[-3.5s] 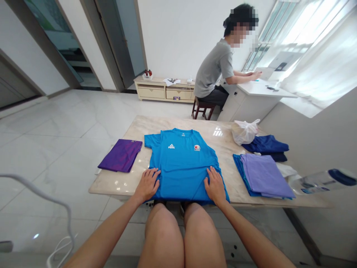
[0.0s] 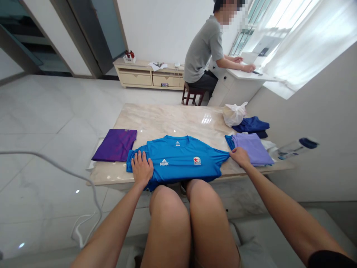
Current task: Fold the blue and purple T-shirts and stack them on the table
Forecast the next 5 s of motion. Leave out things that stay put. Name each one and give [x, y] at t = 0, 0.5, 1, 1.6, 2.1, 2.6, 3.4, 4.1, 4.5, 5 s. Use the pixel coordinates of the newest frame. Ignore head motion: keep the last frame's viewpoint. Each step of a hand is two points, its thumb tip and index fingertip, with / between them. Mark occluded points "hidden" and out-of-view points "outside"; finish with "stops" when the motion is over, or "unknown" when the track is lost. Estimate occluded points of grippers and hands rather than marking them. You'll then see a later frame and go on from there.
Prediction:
bright blue T-shirt with white logos: [178, 161] [178, 160] [176, 163] [174, 162] [173, 162] [179, 160] [182, 158] [183, 149] [184, 151] [181, 152]
left hand: [149, 159]/[145, 151] [150, 159]/[145, 151] [150, 159]/[145, 152] [151, 159]/[145, 151] [152, 159]/[146, 152] [151, 159]/[146, 152] [159, 150]/[154, 142] [166, 136]/[161, 128] [163, 165]/[159, 156] [154, 153]/[152, 156]
right hand: [232, 153]/[233, 151] [207, 149]/[210, 147] [213, 152]/[214, 152] [204, 168]/[203, 162] [205, 161]/[208, 160] [214, 156]/[212, 151] [210, 149]/[213, 143] [201, 135]/[206, 128] [204, 164]/[206, 157] [222, 142]/[224, 145]

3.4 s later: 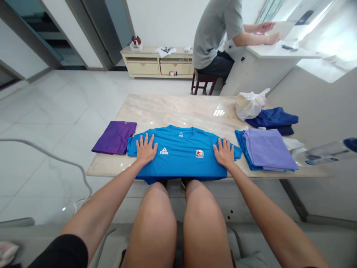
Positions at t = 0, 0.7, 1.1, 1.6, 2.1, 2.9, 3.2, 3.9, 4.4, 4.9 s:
bright blue T-shirt with white logos: [181, 154] [183, 144] [182, 147] [181, 148] [182, 149] [183, 149] [182, 148] [176, 146] [178, 145] [182, 150]
left hand: [157, 144]/[152, 135] [165, 129]/[161, 121] [159, 160]/[156, 150] [152, 147]/[149, 150] stops
right hand: [214, 146]/[218, 139] [205, 129]/[211, 121] [205, 162]/[208, 154] [229, 138]/[232, 141] [237, 147]/[238, 146] [229, 132]/[234, 134] [233, 130]/[235, 131] [206, 126]/[203, 126] [197, 134]/[201, 126] [222, 150]/[225, 142]

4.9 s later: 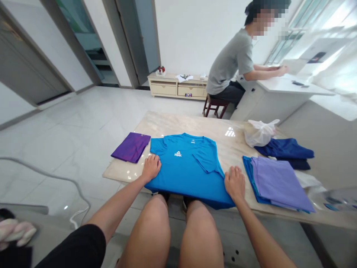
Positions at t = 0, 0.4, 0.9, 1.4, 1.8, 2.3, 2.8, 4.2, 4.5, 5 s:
left hand: [158, 160]/[158, 161] [157, 160]/[157, 161] [155, 147]/[154, 142] [154, 145]/[150, 143] [165, 148]/[164, 140] [172, 155]/[172, 152] [176, 151]/[175, 152] [176, 155]/[180, 148] [175, 155]/[180, 148] [172, 170]/[178, 162]
right hand: [226, 171]/[229, 164] [226, 170]/[229, 164] [226, 170]/[228, 164] [226, 170]/[229, 164] [226, 170]/[229, 164] [226, 171]/[229, 164] [226, 171]/[229, 164] [225, 168]/[225, 162] [202, 162]/[198, 153] [197, 176]/[195, 165]

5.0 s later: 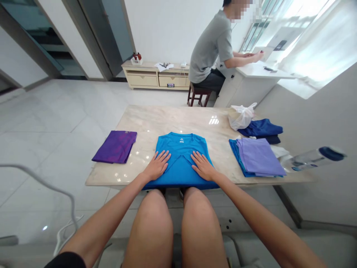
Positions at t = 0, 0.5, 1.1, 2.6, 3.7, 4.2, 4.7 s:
bright blue T-shirt with white logos: [180, 162] [181, 165] [181, 164] [180, 152] stops
left hand: [167, 165]/[172, 157] [162, 143]/[156, 143] [169, 143]/[162, 144] [158, 161]/[160, 159] [171, 225]/[175, 214] [164, 225]/[168, 210] [159, 228]/[163, 211]
right hand: [192, 166]/[189, 156] [201, 145]/[205, 144] [198, 145]/[202, 144] [206, 162]/[203, 156] [196, 216]/[190, 205] [202, 218]/[195, 206] [210, 219]/[202, 209]

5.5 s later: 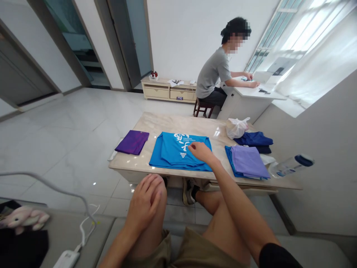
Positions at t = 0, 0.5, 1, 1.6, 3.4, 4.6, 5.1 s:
bright blue T-shirt with white logos: [182, 151] [182, 151] [182, 153] [179, 151] [174, 156] [169, 154] [169, 154]
left hand: [157, 191]/[163, 180] [195, 167]/[195, 167] [199, 163]/[199, 159] [205, 163]/[201, 161] [174, 155]/[172, 156] [151, 158]/[147, 160] [154, 154]/[152, 154]
right hand: [189, 147]/[190, 151] [210, 155]/[209, 157] [211, 160]/[214, 160] [199, 153]/[196, 157] [180, 132]/[181, 132] [182, 156]/[183, 158] [169, 171]/[170, 167]

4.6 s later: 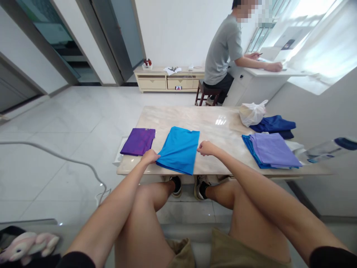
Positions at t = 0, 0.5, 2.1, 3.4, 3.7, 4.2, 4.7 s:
bright blue T-shirt with white logos: [180, 150] [180, 149] [183, 156] [200, 135] [196, 150] [194, 157] [194, 161]
left hand: [162, 158]/[158, 160] [164, 152]/[162, 152] unknown
right hand: [198, 151]/[200, 154] [185, 170]/[185, 165] [194, 150]/[200, 152] [222, 124]/[222, 127] [213, 136]/[216, 138] [205, 160]/[204, 157] [214, 159]/[215, 158]

